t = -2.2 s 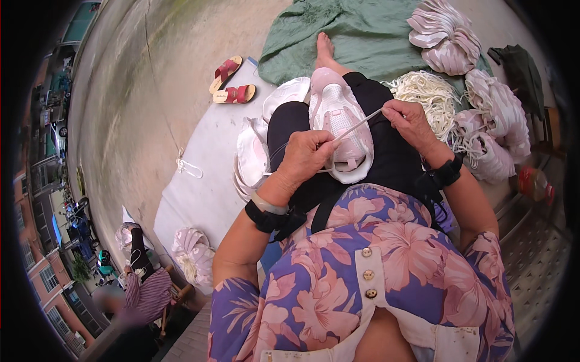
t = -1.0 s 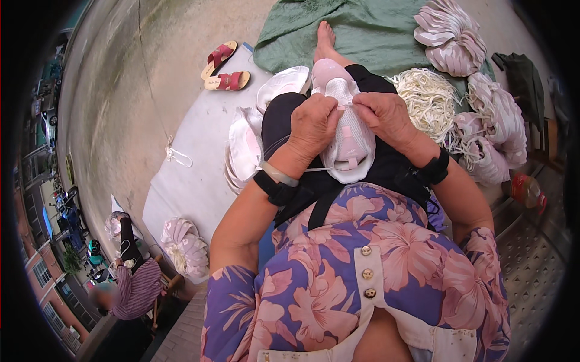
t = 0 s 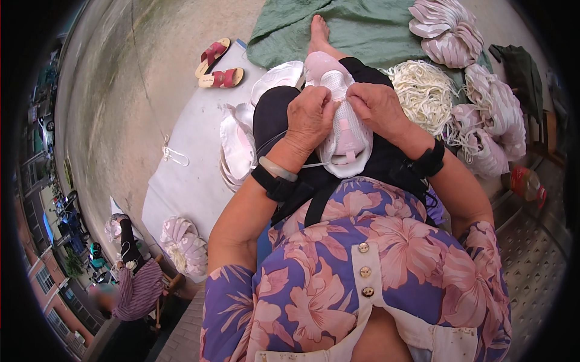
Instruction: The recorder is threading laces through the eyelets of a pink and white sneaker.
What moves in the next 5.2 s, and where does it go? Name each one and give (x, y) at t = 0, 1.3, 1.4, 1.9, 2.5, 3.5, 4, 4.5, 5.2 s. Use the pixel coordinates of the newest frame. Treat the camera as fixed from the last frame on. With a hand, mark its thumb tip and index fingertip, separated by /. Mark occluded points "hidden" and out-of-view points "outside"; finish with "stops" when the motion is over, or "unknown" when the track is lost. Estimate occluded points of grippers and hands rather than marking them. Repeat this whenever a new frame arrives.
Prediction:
white shoelace: (340, 100) (334, 101) (336, 101) (338, 101) (336, 99) (346, 103) (341, 107) (329, 104) (332, 107)
left hand: (338, 103)/(327, 100) (331, 109)/(323, 101) (333, 110)/(324, 100) (335, 112)/(325, 102) (335, 101)/(328, 101) (333, 109)/(325, 111) (325, 115)/(320, 114) (197, 143)/(195, 148) (303, 120)/(306, 111)
right hand: (353, 98)/(354, 97) (344, 99)/(345, 100) stops

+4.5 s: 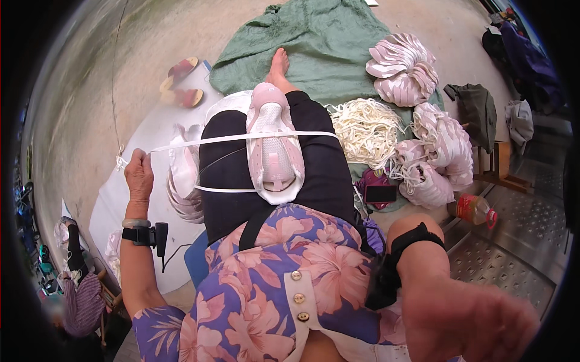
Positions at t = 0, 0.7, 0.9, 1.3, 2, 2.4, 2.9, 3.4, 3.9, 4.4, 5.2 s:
white shoelace: (272, 135) (271, 136) (271, 133) (269, 133) (257, 144) (253, 148) (270, 134) (269, 131) (266, 131) (260, 132) (256, 134)
left hand: (147, 156)/(144, 162) (243, 146)/(247, 138) (238, 141)/(241, 138) (146, 132)/(148, 128) (34, 164)/(36, 157) unknown

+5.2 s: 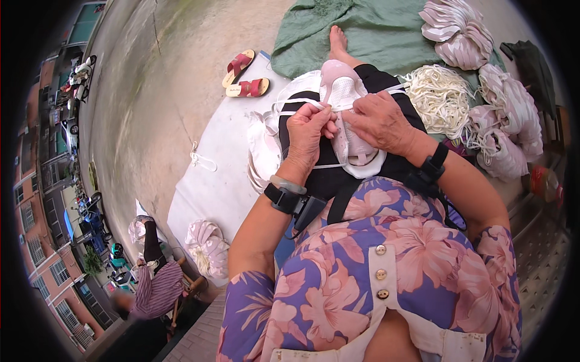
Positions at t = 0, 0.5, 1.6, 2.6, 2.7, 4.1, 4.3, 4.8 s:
left hand: (328, 108)/(330, 110) (330, 111)/(331, 110) (345, 120)/(329, 102) (340, 114)/(335, 106) (340, 113)/(335, 106) (332, 128)/(331, 123) (331, 129)/(331, 123) (329, 128)/(328, 116)
right hand: (357, 128)/(348, 117) (357, 128)/(347, 115) (355, 121)/(344, 103) (347, 115)/(349, 107) (347, 114)/(349, 106) (331, 121)/(341, 117) (331, 121)/(341, 118) (328, 118)/(336, 114)

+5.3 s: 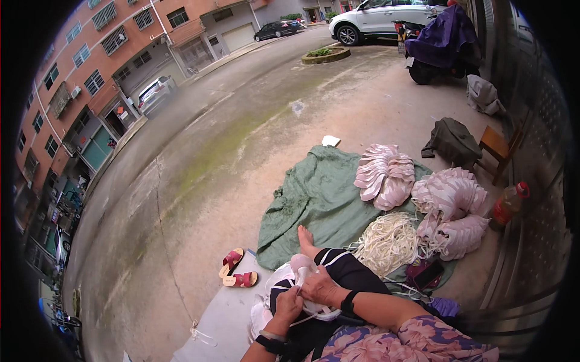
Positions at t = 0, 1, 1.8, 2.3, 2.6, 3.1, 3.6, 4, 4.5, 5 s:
pink and white sneaker: (311, 287) (315, 285) (317, 284) (314, 285) (314, 285) (314, 285) (315, 284) (317, 284) (319, 283) (323, 282)
white shoelace: (300, 285) (304, 279) (315, 274) (306, 276) (305, 276) (306, 277) (308, 275) (312, 271) (315, 271) (319, 270)
left hand: (299, 295)/(299, 291) (300, 288)/(300, 278) (307, 287)/(293, 276) (289, 274)/(281, 273) (275, 275)/(267, 267) (289, 276)/(282, 267) (300, 278)/(296, 271) (309, 277)/(304, 273) (312, 277)/(308, 275) (317, 277)/(312, 275)
right hand: (302, 289)/(306, 287) (310, 284)/(311, 283) (432, 279)/(437, 276) (371, 277)/(369, 271) (339, 284)/(331, 277) (365, 289)/(366, 288) (372, 280)/(369, 269) (319, 285)/(318, 262) (324, 279)/(321, 271) (326, 271)/(321, 271)

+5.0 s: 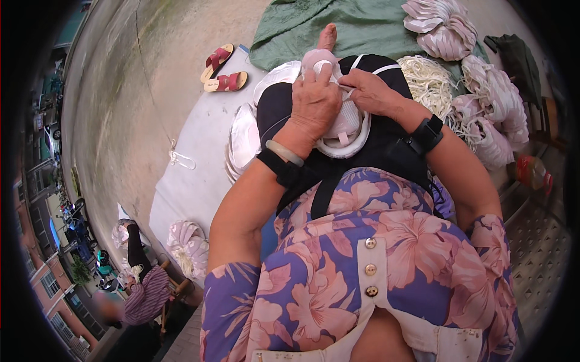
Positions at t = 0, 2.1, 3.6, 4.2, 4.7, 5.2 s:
white shoelace: (342, 87) (332, 91) (326, 93) stops
left hand: (335, 96)/(330, 92) (296, 156)/(288, 157) (174, 208)/(172, 206) (157, 217)/(158, 219) (165, 210)/(165, 212) (171, 197)/(171, 193)
right hand: (351, 92)/(343, 89) (343, 83)/(342, 77) (510, 117)/(511, 111) (527, 136)/(527, 132) (496, 125)/(499, 123) (447, 122)/(451, 121)

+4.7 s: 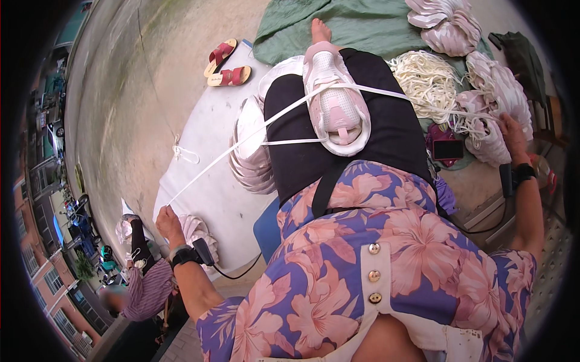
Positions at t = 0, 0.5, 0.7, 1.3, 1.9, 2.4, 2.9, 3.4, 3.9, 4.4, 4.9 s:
white shoelace: (330, 86) (329, 87) (329, 87) (327, 85) (321, 96) (320, 79) (322, 77) (329, 78) (326, 80) (337, 80) (339, 78)
left hand: (168, 206)/(168, 208) (173, 193)/(173, 189) (167, 188)/(166, 185) (282, 110)/(283, 101) (328, 118)/(325, 99) (333, 118)/(326, 94) (335, 118)/(327, 95) (335, 120)/(325, 94) stops
right hand: (499, 120)/(502, 118) (450, 116)/(454, 116) (442, 116)/(446, 117) (351, 80)/(350, 75) (325, 90)/(326, 87) (325, 75)/(322, 71) (322, 68)/(323, 67) (336, 59)/(335, 56) (347, 80)/(345, 77) (356, 73)/(355, 74) (358, 67)/(360, 68)

